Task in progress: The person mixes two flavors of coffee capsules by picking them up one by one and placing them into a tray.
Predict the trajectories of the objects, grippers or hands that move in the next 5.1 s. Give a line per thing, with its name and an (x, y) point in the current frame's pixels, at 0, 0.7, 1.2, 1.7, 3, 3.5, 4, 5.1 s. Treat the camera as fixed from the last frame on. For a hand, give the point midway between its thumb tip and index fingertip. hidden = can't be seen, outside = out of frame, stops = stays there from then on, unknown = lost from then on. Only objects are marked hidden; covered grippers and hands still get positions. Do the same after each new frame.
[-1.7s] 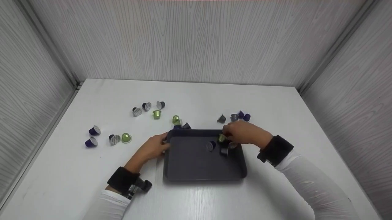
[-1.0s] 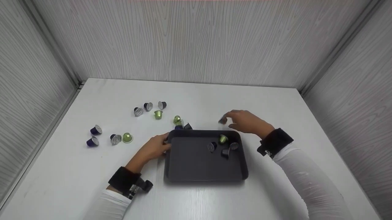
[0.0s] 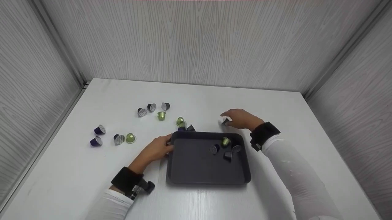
dark gray coffee capsule: (226, 122) (229, 125) (234, 124) (238, 126) (228, 147) hidden hidden (222, 157)
right hand: (221, 118) (226, 124) (230, 124) (233, 126) (226, 146) (220, 156) (217, 158) (224, 130)

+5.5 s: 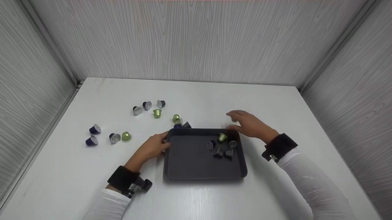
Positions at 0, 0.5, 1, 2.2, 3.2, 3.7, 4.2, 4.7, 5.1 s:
dark gray coffee capsule: (234, 119) (234, 119) (233, 117) (237, 120) (240, 124) (238, 130) (233, 141) (229, 155) hidden
right hand: (224, 118) (229, 113) (229, 113) (234, 118) (235, 123) (233, 130) (230, 139) (225, 154) (225, 160)

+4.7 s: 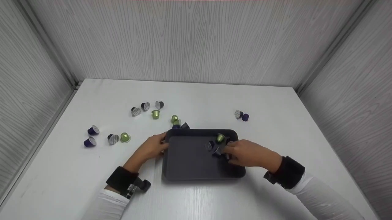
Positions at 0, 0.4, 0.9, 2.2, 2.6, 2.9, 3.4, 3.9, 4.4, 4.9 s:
dark gray coffee capsule: (227, 156) hidden hidden (226, 165) stops
right hand: (224, 155) (223, 160) (223, 164) (226, 138) (227, 126) (229, 117) (231, 109) (233, 107) (234, 109) (235, 111)

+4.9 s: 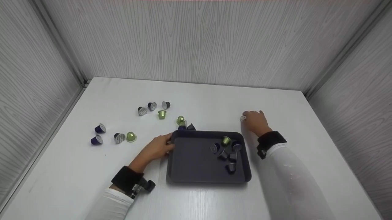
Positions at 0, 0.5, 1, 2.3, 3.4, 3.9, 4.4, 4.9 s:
purple coffee capsule: (243, 118) (243, 116) (244, 118) (236, 131) (220, 158) hidden hidden hidden
right hand: (242, 113) (240, 112) (240, 113) (231, 127) (216, 156) (213, 164) (213, 164) (215, 157)

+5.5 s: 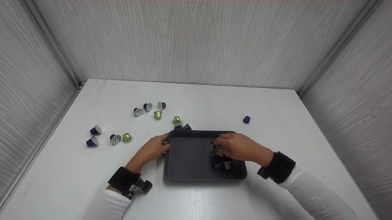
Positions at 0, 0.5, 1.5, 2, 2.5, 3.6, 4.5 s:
purple coffee capsule: (246, 120) (246, 120) (246, 120) (246, 120) (246, 120) (244, 121) (236, 123)
right hand: (214, 145) (221, 133) (234, 119) (241, 117) (244, 117) (241, 118) (230, 119)

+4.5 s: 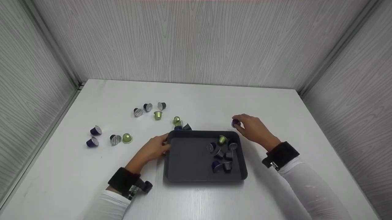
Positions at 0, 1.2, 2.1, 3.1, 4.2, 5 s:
purple coffee capsule: (236, 123) (211, 147) (201, 156) (183, 175) stops
right hand: (230, 119) (208, 145) (202, 154) (219, 138) (239, 126) (237, 134)

